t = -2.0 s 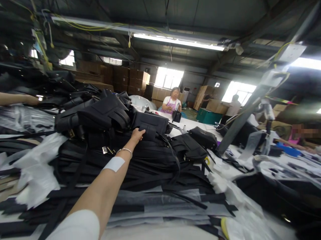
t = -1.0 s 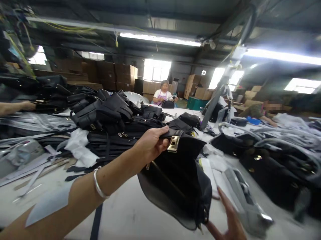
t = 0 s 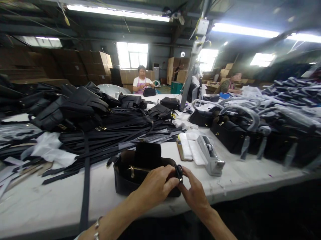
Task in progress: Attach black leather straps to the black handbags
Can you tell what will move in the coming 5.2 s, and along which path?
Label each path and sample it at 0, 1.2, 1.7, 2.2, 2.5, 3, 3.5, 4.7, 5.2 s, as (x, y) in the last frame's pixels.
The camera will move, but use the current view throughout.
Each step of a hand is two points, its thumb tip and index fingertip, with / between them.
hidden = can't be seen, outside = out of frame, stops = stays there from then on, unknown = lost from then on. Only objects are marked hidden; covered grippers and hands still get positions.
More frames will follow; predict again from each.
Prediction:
black handbag with gold clasp: (145, 173) (149, 173) (149, 173) (149, 173) (144, 175) (148, 177) (151, 174) (134, 176) (139, 174)
black strap with plastic-wrapped middle: hidden hidden (142, 142) (142, 139) (141, 141) (79, 134) (65, 162) (95, 166) (138, 158)
left hand: (176, 181)/(178, 179) (86, 181)/(90, 183) (120, 149)/(118, 147) (122, 148)/(121, 145) (119, 145)/(117, 147) (63, 151)/(66, 153) (39, 192)/(47, 191) (69, 202)/(77, 203) (83, 217)/(91, 213)

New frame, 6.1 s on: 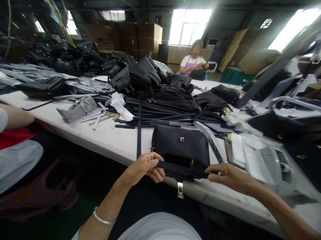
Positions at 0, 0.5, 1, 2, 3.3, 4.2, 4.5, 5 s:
black handbag with gold clasp: (181, 152) (181, 152) (181, 152) (181, 152) (183, 149) (197, 157) (194, 156) (195, 156)
black strap with plastic-wrapped middle: (220, 159) (223, 160) (218, 161) (218, 162) (220, 167) (239, 189) (253, 178) (219, 158)
left hand: (161, 160)/(161, 162) (151, 171)/(153, 171) (149, 172)/(148, 167) (151, 165)/(149, 162) (157, 146)/(159, 136) (177, 154)/(178, 141) (175, 147)/(176, 140) (178, 147)/(178, 141)
right hand: (208, 176)/(208, 181) (211, 172)/(203, 163) (207, 176)/(210, 183) (188, 178)/(188, 172) (210, 152)/(212, 157) (224, 150)/(220, 149) (229, 139)/(228, 148) (189, 130)/(185, 132)

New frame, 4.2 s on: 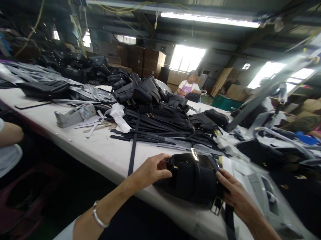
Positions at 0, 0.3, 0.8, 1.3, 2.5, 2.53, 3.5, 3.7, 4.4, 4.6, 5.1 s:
black handbag with gold clasp: (191, 178) (185, 176) (184, 173) (175, 173) (175, 172) (175, 172) (177, 172) (176, 172) (174, 175) stops
black strap with plastic-wrapped middle: (229, 217) (241, 205) (210, 179) (203, 184) (203, 183) (203, 183) (204, 185) (203, 187) (202, 192) (201, 191) (202, 185)
left hand: (172, 173)/(173, 160) (170, 165)/(171, 158) (173, 165)/(173, 159) (169, 167)/(168, 159) (169, 163)/(170, 155) (169, 162)/(170, 156) (172, 162)/(173, 160) (172, 162)/(172, 158) (167, 165)/(165, 166) (161, 165)/(159, 168) (143, 170)/(140, 174)
right hand: (215, 173)/(212, 171) (219, 162)/(219, 171) (184, 150)/(181, 151) (176, 159)/(173, 160) (179, 156)/(176, 160) (178, 156)/(176, 159) (175, 160)/(177, 166) (174, 157)/(174, 161) (170, 168)/(166, 165) (172, 167)/(167, 163) (174, 167)/(171, 163)

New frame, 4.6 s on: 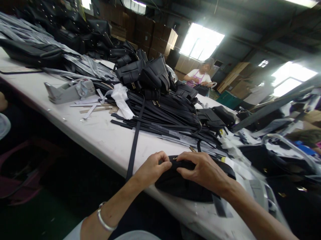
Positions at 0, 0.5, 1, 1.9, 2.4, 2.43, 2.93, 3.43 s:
black strap with plastic-wrapped middle: (219, 205) (218, 196) (217, 197) (216, 199) (217, 205) stops
left hand: (169, 164)/(166, 166) (147, 166)/(142, 169) (142, 165)/(141, 165) (175, 165)/(178, 166) (176, 167)/(175, 162) (176, 167)/(175, 162) (176, 166)/(173, 159) (176, 165)/(173, 158)
right hand: (182, 169)/(176, 163) (184, 169)/(180, 163) (185, 170)/(182, 164) (186, 166)/(180, 162) (185, 165)/(182, 162) stops

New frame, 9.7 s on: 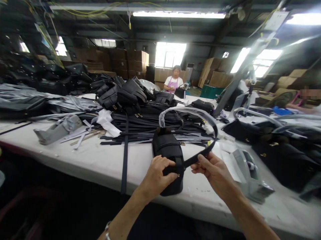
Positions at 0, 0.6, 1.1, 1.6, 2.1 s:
black strap with plastic-wrapped middle: (195, 111) (192, 110) (193, 110) (193, 104) (195, 103)
left hand: (176, 174)/(177, 169) (182, 172)/(184, 169) (187, 165)/(188, 160) (187, 156)/(191, 159) (189, 155)/(185, 153)
right hand: (198, 155)/(197, 155) (195, 151)/(194, 151) (206, 144)/(204, 144) (200, 140)/(198, 141) (202, 142)/(200, 143)

